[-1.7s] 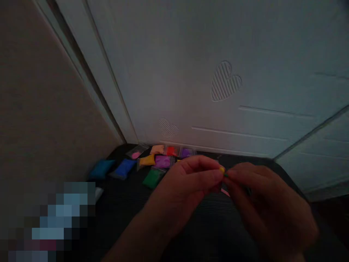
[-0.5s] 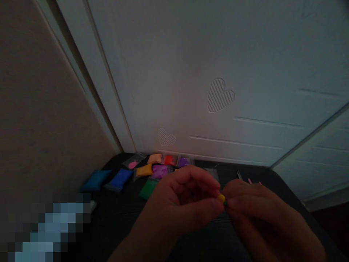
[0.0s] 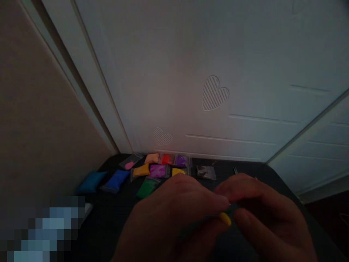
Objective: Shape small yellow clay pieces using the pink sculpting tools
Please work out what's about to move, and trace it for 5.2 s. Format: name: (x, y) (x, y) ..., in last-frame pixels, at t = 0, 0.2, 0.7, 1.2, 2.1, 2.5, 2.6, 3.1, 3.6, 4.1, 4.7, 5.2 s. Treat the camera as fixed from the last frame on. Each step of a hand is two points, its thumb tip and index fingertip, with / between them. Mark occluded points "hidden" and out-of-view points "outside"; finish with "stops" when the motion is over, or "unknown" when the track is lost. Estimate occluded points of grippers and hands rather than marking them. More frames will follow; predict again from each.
small yellow clay piece with green tip: (225, 219) (228, 225) (219, 213) (215, 201) (225, 208) (225, 209) (225, 207) (224, 209) (224, 197) hidden hidden hidden
left hand: (214, 234)/(231, 204) (216, 235)/(254, 211) (216, 221)/(230, 201) (211, 206)/(212, 185) (215, 223)/(227, 204) (209, 217)/(225, 200) (210, 218)/(227, 201) (217, 212)/(218, 192) (212, 195)/(211, 182) (210, 189)/(210, 186) (194, 199)/(196, 190) (196, 203)/(200, 204)
right hand: (233, 218)/(228, 206) (233, 217)/(229, 215) (237, 220)/(226, 219) (234, 213)/(220, 212) (229, 214)/(228, 208) (231, 217)/(231, 212) (232, 215)/(232, 210) (230, 216)/(226, 210) (231, 209)/(231, 200) (220, 207)/(216, 205) (217, 214)/(213, 211) (218, 214)/(214, 214)

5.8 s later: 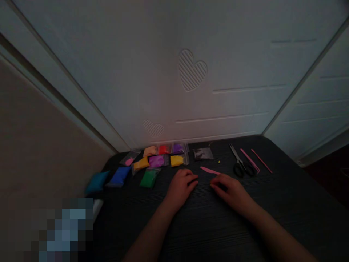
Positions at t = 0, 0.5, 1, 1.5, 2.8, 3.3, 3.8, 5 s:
left hand: (196, 181)/(199, 177) (179, 171)/(181, 168) (177, 172)/(179, 171) (181, 173)/(182, 173) (183, 174)/(182, 164) (189, 179)/(186, 165) (189, 186)/(192, 174) (189, 184)/(182, 183)
right hand: (215, 186)/(211, 186) (215, 186)/(211, 186) (210, 185)/(207, 184) (209, 184)/(205, 182) (211, 181)/(208, 177) (214, 176)/(210, 174) (206, 175)/(202, 173) (211, 170)/(208, 169)

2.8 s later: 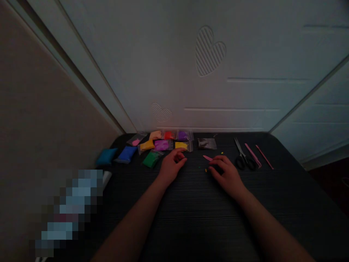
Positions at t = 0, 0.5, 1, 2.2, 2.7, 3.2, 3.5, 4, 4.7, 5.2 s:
left hand: (186, 159)/(185, 150) (191, 164)/(190, 151) (190, 170)/(194, 160) (190, 169)/(184, 167) (191, 169)/(186, 164) (192, 168)/(185, 161) (191, 167)/(184, 157) (189, 168)/(180, 159) (192, 164)/(182, 154) (191, 166)/(181, 155)
right hand: (212, 168)/(209, 164) (216, 164)/(212, 162) (208, 162)/(205, 160) (214, 158)/(211, 157) (213, 158)/(210, 157) (214, 158)/(210, 157) (214, 157)/(210, 157) (215, 157)/(211, 156) (218, 156)/(214, 155) (215, 158)/(212, 155)

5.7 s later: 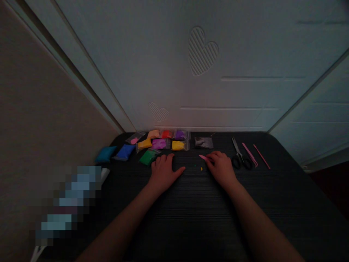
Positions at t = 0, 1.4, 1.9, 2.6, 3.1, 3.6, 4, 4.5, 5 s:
pink plastic sculpting knife: (204, 158) (204, 158) (204, 158) (204, 158) (204, 158) (206, 159) (195, 163) (188, 169) (185, 170)
left hand: (184, 166)/(175, 155) (183, 165)/(176, 154) (186, 165)/(178, 154) (181, 170)/(177, 161) (180, 172)/(183, 170) (181, 172)/(183, 172) (181, 167)/(184, 168) (179, 168)/(180, 168) (175, 166)/(179, 164)
right hand: (207, 160)/(206, 158) (208, 160)/(207, 160) (208, 160)/(208, 160) (208, 160)/(207, 159) (207, 161)/(207, 158) (209, 160)/(208, 160) (199, 168)/(195, 163) (191, 174)/(188, 171) (190, 177)/(186, 172)

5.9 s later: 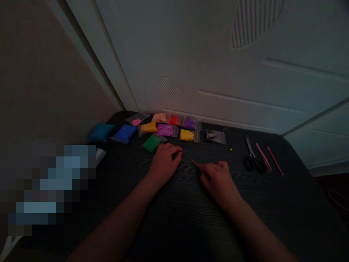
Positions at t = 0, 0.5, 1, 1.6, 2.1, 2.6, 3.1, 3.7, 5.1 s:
pink plastic sculpting knife: (197, 165) (196, 166) (195, 167) (218, 155) (224, 154) (229, 153) stops
left hand: (180, 153)/(183, 151) (181, 154)/(182, 152) (181, 155)/(183, 154) (190, 165)/(191, 161) (189, 162)/(191, 163) (187, 161)/(187, 155) (192, 162)/(192, 154) (195, 155)/(194, 149) (196, 157)/(200, 151)
right hand: (201, 172)/(196, 168) (203, 174)/(197, 169) (201, 174)/(195, 170) (221, 160)/(218, 155) (228, 157)/(225, 154) (227, 158)/(224, 154) (217, 164)/(213, 160) (218, 160)/(214, 156) (221, 158)/(217, 155)

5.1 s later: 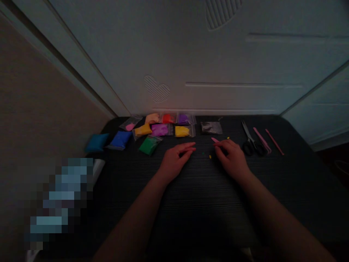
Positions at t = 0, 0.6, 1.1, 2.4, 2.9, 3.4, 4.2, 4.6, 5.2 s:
left hand: (192, 152)/(196, 145) (197, 161)/(199, 151) (198, 165)/(205, 152) (189, 156)/(198, 142) (189, 155)/(194, 141) (190, 152)/(192, 141) (188, 150)/(191, 143) (189, 152)/(192, 144) (190, 156)/(195, 148)
right hand: (217, 149)/(213, 147) (214, 153)/(210, 150) (215, 153)/(211, 149) (208, 160)/(202, 158) (207, 160)/(202, 157) (205, 166)/(200, 161) (205, 172)/(198, 164) (207, 169)/(200, 161) (205, 172)/(198, 166)

